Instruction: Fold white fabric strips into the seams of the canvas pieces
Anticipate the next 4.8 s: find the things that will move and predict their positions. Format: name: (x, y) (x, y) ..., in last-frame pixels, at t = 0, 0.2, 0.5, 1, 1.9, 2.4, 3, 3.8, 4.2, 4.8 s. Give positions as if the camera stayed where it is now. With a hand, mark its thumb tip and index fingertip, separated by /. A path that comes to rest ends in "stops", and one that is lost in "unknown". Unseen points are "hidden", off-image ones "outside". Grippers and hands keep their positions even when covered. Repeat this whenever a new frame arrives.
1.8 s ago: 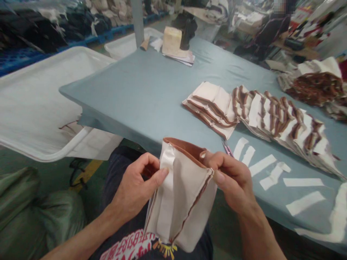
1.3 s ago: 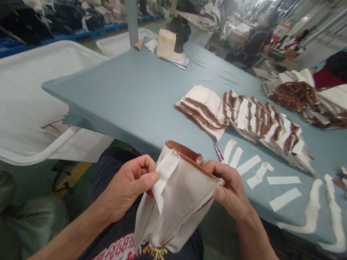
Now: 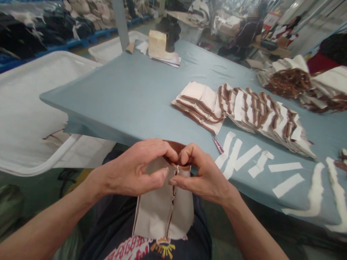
cream canvas pouch with brown lining: (164, 199) (166, 197) (166, 192) (165, 191) (165, 192) (165, 195) (161, 192) (160, 195) (157, 192) (159, 191)
left hand: (166, 170)/(177, 168) (168, 170)/(174, 175) (164, 166)/(168, 172) (165, 166)/(164, 173) (165, 169)/(167, 182) (165, 173)/(163, 182) (155, 167)/(153, 173) (156, 164)/(154, 174) (149, 166)/(158, 173) (153, 171)/(161, 169)
right hand: (167, 177)/(186, 167) (166, 177)/(186, 166) (164, 173)/(181, 163) (169, 169)/(175, 167) (170, 172)/(178, 174) (168, 177)/(174, 176) (171, 167)/(170, 170) (169, 170)/(173, 174) (166, 174)/(167, 175) (168, 174)/(169, 176)

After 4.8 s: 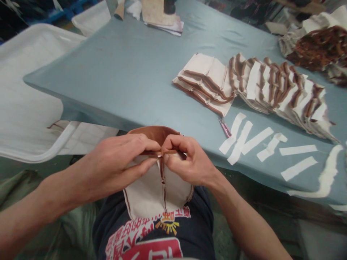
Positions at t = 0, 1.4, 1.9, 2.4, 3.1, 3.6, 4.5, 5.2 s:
left hand: (150, 158)/(159, 155) (150, 162)/(141, 177) (137, 161)/(110, 174) (156, 170)/(157, 157) (150, 155)/(159, 165) (151, 152)/(159, 164) (157, 160)/(146, 168) (140, 154)/(135, 161)
right hand: (168, 161)/(169, 162) (166, 168)/(175, 160) (171, 162)/(183, 157) (160, 171)/(177, 169) (158, 162)/(173, 161) (168, 155)/(170, 159) (150, 160)/(160, 164) (161, 156)/(160, 162)

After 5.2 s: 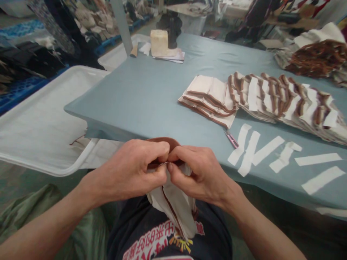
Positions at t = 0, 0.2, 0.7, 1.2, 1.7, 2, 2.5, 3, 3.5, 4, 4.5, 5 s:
cream canvas pouch with brown lining: (171, 189) (172, 190) (174, 187) (174, 187) (172, 187) (172, 188) (171, 188) (173, 185) (171, 182) (178, 188) stops
left hand: (156, 164)/(154, 171) (158, 163)/(155, 173) (161, 167)/(163, 174) (158, 168)/(166, 169) (158, 166)/(167, 166) (166, 168)/(152, 179) (168, 175)/(156, 178) (168, 171)/(158, 186) (141, 159)/(142, 169) (173, 167)/(175, 169) (170, 165)/(175, 171) (168, 166)/(170, 173)
right hand: (174, 166)/(173, 172) (173, 167)/(176, 170) (178, 171)/(181, 173) (177, 169)/(179, 170) (179, 172)/(182, 174) (179, 173)/(177, 177) (177, 177)/(175, 184) (177, 173)/(180, 176) (181, 166)/(190, 159) (184, 172)/(187, 166) (182, 165)/(183, 161) (177, 165)/(182, 167)

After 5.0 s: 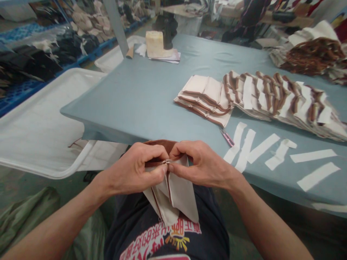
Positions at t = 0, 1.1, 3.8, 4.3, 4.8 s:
cream canvas pouch with brown lining: (171, 186) (159, 179) hidden hidden (167, 160)
white fabric strip: (235, 142) (235, 142) (235, 141) (240, 137) (237, 124)
left hand: (160, 166)/(162, 173) (152, 149)/(150, 161) unknown
right hand: (170, 165)/(175, 166) (155, 153)/(161, 147) (239, 129)/(241, 133) (251, 126)/(247, 130) (244, 127)/(227, 138)

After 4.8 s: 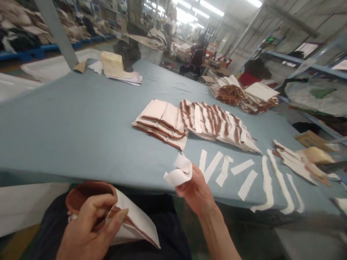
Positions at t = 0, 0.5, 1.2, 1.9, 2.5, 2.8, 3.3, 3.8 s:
cream canvas pouch with brown lining: (113, 215) (109, 241) outside outside (102, 240) (89, 240) (90, 237) (81, 244)
white fabric strip: (180, 172) (149, 216) (122, 230) (115, 236) (129, 225) (120, 222) (120, 225) (117, 232)
left hand: (120, 206)/(113, 200) (128, 225)/(137, 212) (112, 231)/(102, 250) (105, 237)/outside (104, 233)/(106, 202) (109, 234)/(105, 242) (105, 225)/(105, 242) (97, 226)/(82, 257)
right hand: (190, 167)/(181, 173) (143, 204)/(144, 213) (133, 201)/(120, 219) (98, 236)/(117, 231) (114, 217)/(126, 226) (113, 221)/(121, 228) (106, 230)/(119, 234) (103, 230)/(118, 233)

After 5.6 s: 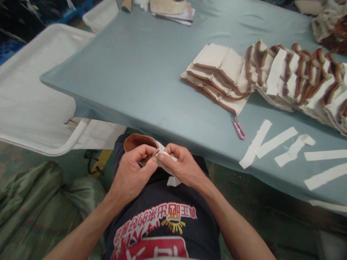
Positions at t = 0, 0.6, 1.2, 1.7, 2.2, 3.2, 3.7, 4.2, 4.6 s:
cream canvas pouch with brown lining: (149, 152) (146, 152) (146, 154) (144, 156) (164, 178) (164, 177) (165, 180) (166, 178) (166, 182)
white fabric strip: (169, 164) (167, 173) (168, 170) (168, 179) (163, 194) (163, 192) (161, 196) (162, 198) (166, 204)
left hand: (157, 159)/(159, 160) (154, 160)/(159, 163) (150, 153)/(155, 156) (148, 162)/(159, 165) (145, 171)/(158, 175) (145, 165)/(157, 172) (149, 170)/(161, 176) (154, 168)/(155, 176) (162, 175)/(148, 187)
right hand: (156, 155)/(166, 162) (157, 155)/(165, 164) (163, 160)/(172, 171) (184, 187)/(188, 182) (160, 167)/(158, 162) (164, 165)/(168, 168) (165, 171)/(167, 173) (171, 169)/(171, 178) (166, 177)/(173, 185)

